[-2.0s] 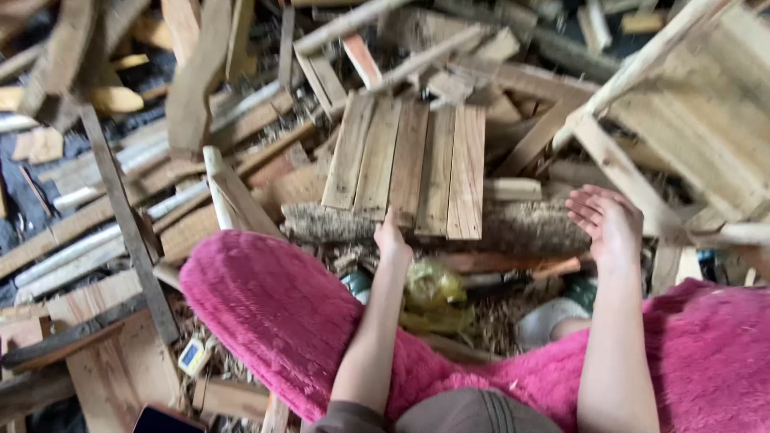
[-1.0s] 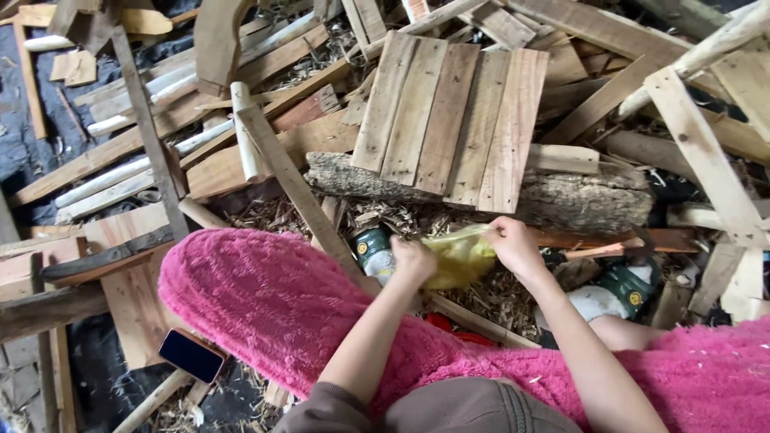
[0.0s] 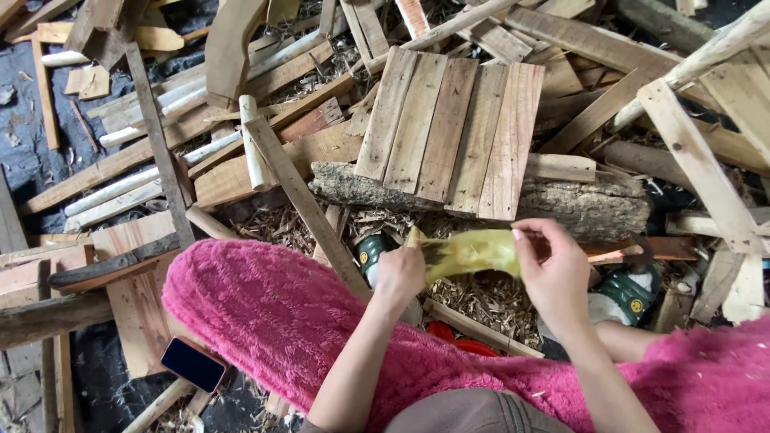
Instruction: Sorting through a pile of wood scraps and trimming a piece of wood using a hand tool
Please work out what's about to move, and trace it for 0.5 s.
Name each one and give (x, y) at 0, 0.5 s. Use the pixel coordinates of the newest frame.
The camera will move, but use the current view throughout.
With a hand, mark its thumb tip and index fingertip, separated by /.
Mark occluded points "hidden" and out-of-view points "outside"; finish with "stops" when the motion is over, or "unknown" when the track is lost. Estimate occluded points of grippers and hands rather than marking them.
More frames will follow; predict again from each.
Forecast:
yellow plastic bag: (469, 253) (465, 307)
left hand: (427, 269)/(420, 269) (478, 284)/(491, 233)
right hand: (515, 236)/(511, 229) (622, 331)/(632, 320)

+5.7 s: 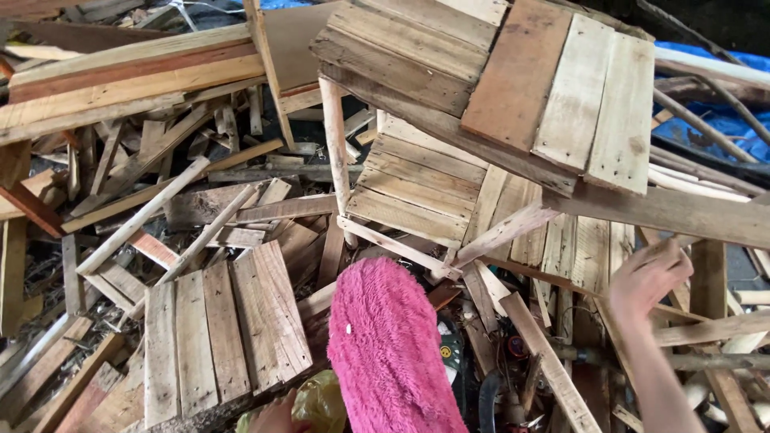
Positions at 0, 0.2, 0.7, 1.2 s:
left hand: (310, 425)/(292, 388) (313, 413)/(302, 375) (295, 400)/(271, 370) (292, 409)/(264, 367)
right hand: (648, 247)/(668, 236) (555, 283)/(554, 286) (484, 296)/(472, 288) (495, 274)/(482, 267)

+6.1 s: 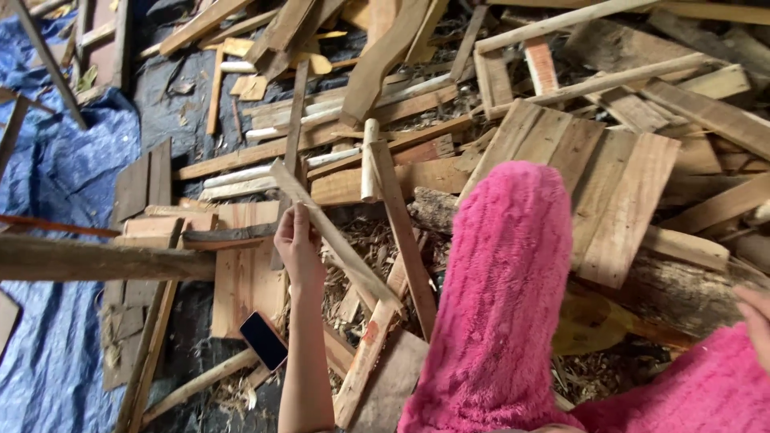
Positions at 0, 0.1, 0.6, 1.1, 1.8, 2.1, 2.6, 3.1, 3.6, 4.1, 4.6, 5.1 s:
yellow plastic bag: (587, 322) (587, 322) (587, 322) (587, 322) (587, 322) (566, 320) (581, 313) (544, 321) stops
five-slat wooden panel: (577, 180) (577, 180) (577, 180) (577, 180) (577, 180) (577, 180) (577, 180) (546, 199) (546, 201) (569, 214) (549, 224) (533, 227)
narrow pale wooden strip: (334, 237) (349, 231) (357, 230) (386, 228) (421, 226) stops
left hand: (299, 208)/(312, 213) (326, 206)/(336, 207) (340, 202)/(355, 223) (415, 151)/(413, 118) (543, 279)/(536, 276) (497, 310)/(489, 307) (558, 328)/(518, 309) (490, 184)/(472, 174) (471, 197)/(456, 197) (484, 214)/(473, 213) (464, 246)/(453, 239) (445, 245)/(436, 231)
right hand: (745, 307)/(740, 288) (738, 313)/(733, 294) (748, 338)/(749, 311) outside (604, 342)/(623, 326) (584, 354)/(592, 359) (602, 329)/(603, 305) (600, 301)/(607, 302) (596, 293)/(611, 298) (668, 288)/(664, 288) (624, 307)/(621, 315) (593, 317)/(592, 328)

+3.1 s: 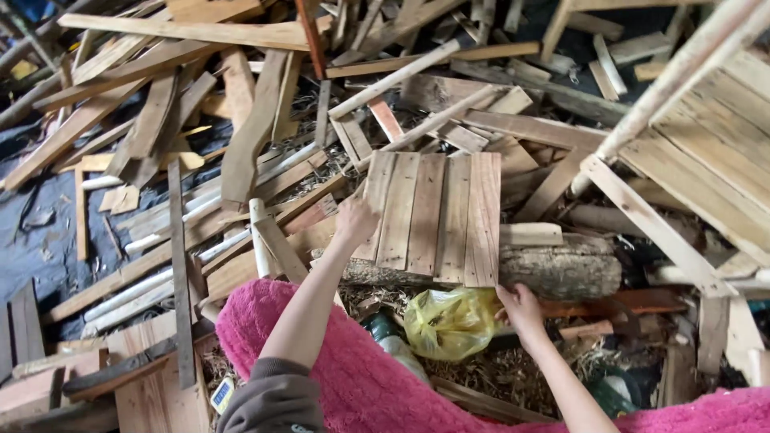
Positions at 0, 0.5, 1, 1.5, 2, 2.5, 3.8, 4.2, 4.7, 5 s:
five-slat wooden panel: (427, 216) (429, 218) (448, 223) (442, 236) (433, 242) (437, 242) (432, 230) (437, 252) stops
left hand: (381, 217)/(365, 211) (371, 232)/(360, 235) (384, 244)/(376, 245) (381, 277)/(371, 273) (365, 282)/(354, 271) (372, 280)/(357, 269) (460, 282)/(461, 249) (469, 290)/(490, 272) (463, 290)/(486, 271) (462, 292)/(486, 272)
right hand: (497, 288)/(506, 287) (488, 284)/(506, 282) (534, 262)/(533, 262) (514, 287)/(517, 295) (497, 304)/(502, 314) (484, 312)/(489, 304) (504, 258)/(500, 238) (504, 258)/(502, 236) (498, 262)/(496, 235) (495, 261)/(489, 238)

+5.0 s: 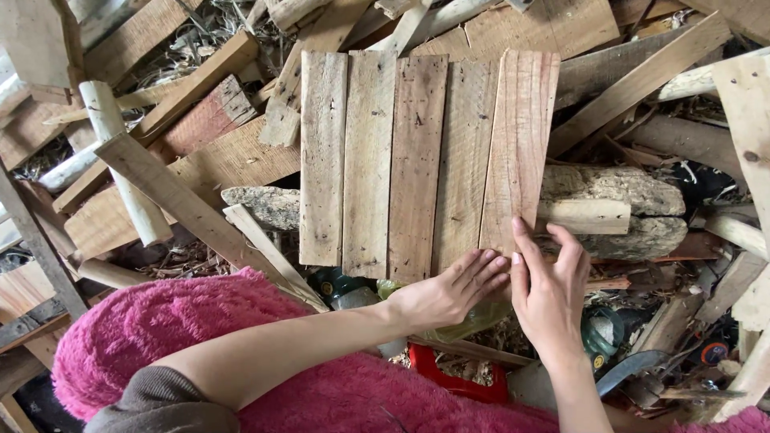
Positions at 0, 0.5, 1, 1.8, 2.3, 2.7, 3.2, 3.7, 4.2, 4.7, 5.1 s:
short flat tan plank: (638, 84) (638, 84) (638, 84) (638, 84) (638, 84) (575, 147) (571, 118) (607, 100) (553, 250) (542, 241) (614, 236)
left hand: (463, 296)/(502, 275) (476, 301)/(505, 283) (475, 312)/(512, 282) (365, 281)/(398, 273) (409, 250)/(414, 231) (408, 251)/(407, 243) (405, 266)/(406, 250) (403, 262)/(406, 239) (407, 272)/(416, 243) (405, 277)/(412, 243) (407, 287)/(417, 245)
right hand: (516, 255)/(512, 220) (515, 265)/(515, 232) (521, 304)/(527, 263) (589, 307)/(616, 287) (524, 160)/(533, 155) (558, 172)/(574, 148) (530, 178)/(571, 159) (587, 169)/(615, 149) (561, 301)/(576, 261) (552, 300)/(562, 251) (605, 286)/(625, 250)

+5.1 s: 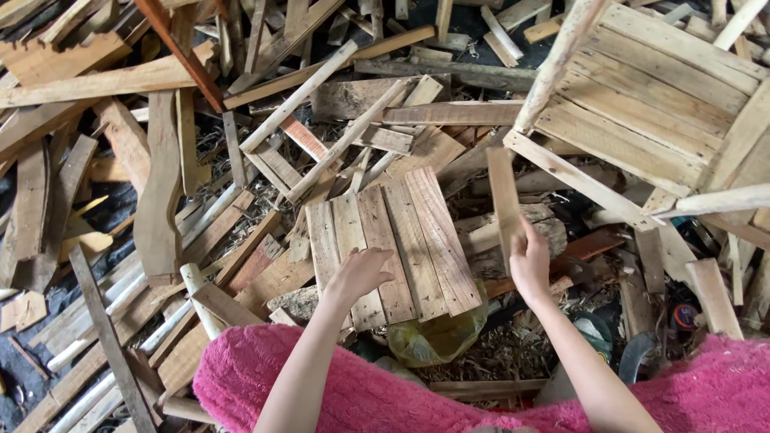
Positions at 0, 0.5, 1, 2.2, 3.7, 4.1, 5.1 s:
short flat tan plank: (505, 210) (503, 212) (467, 226) (533, 228) (548, 245) (548, 245) hidden
left hand: (391, 281)/(392, 255) (392, 283)/(393, 258) (439, 308)/(450, 258) (425, 297)/(444, 258) (280, 254)/(277, 261) (346, 248)/(325, 229) (262, 195)/(243, 176)
right hand: (510, 238)/(514, 215) (495, 240)/(498, 253) (475, 254)/(480, 232) (546, 264)/(556, 245) (462, 292)/(464, 251) (469, 287)/(476, 248) (322, 217)/(314, 203)

